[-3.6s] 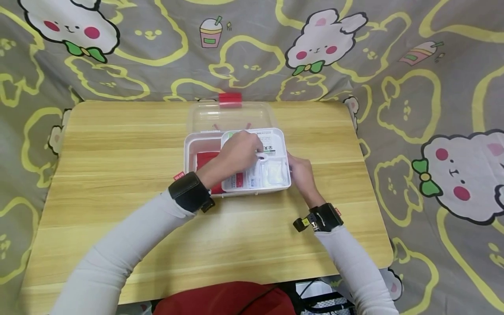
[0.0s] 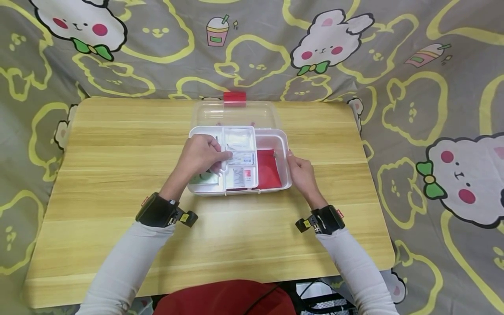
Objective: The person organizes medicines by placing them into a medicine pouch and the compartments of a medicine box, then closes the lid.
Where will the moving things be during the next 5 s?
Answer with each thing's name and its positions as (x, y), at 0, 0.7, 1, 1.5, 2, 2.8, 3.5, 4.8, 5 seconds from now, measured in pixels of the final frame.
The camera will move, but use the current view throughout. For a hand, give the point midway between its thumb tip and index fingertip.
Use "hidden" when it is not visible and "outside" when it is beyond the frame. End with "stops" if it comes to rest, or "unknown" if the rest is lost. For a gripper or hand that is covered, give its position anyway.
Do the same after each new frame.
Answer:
white compartment tray with medicines: (224, 158) (223, 159) (222, 159) (223, 158) (223, 157) (223, 159) (223, 160) (210, 165) (210, 165)
left hand: (224, 157) (222, 158) (223, 159) (222, 158) (222, 158) (222, 157) (222, 158) (189, 124) (189, 124)

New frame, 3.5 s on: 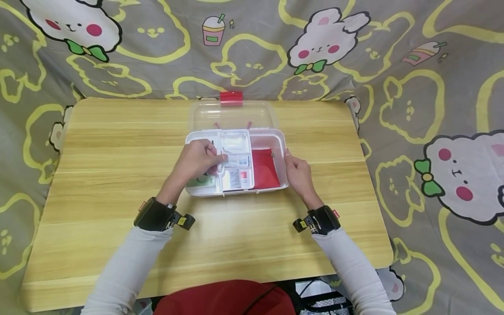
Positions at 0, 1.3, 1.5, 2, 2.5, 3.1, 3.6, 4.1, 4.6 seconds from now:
white compartment tray with medicines: (219, 161) (205, 166) stops
left hand: (219, 158) (186, 124) (185, 124) (177, 114) (172, 109) (174, 119) (177, 125) (184, 135) (186, 141)
right hand: (285, 154) (283, 155) (283, 156) (282, 159) (281, 161) (281, 164) (281, 164) (283, 162) (280, 150)

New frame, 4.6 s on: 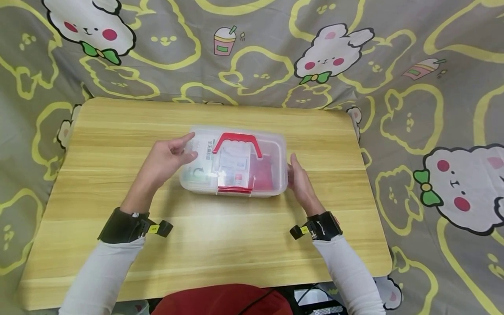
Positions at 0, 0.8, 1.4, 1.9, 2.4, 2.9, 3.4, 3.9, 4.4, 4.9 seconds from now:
clear-lidded medicine box with red handle: (235, 162) (232, 162) (233, 162) (232, 160) (232, 161) (232, 161) (232, 161) (232, 161) (232, 161) (232, 135)
left hand: (195, 144) (188, 147) (208, 156) (219, 168) (218, 175) stops
right hand: (285, 156) (276, 158) (276, 153) (249, 171) (249, 177) (250, 180) (249, 181) (249, 181) (249, 180) (246, 149)

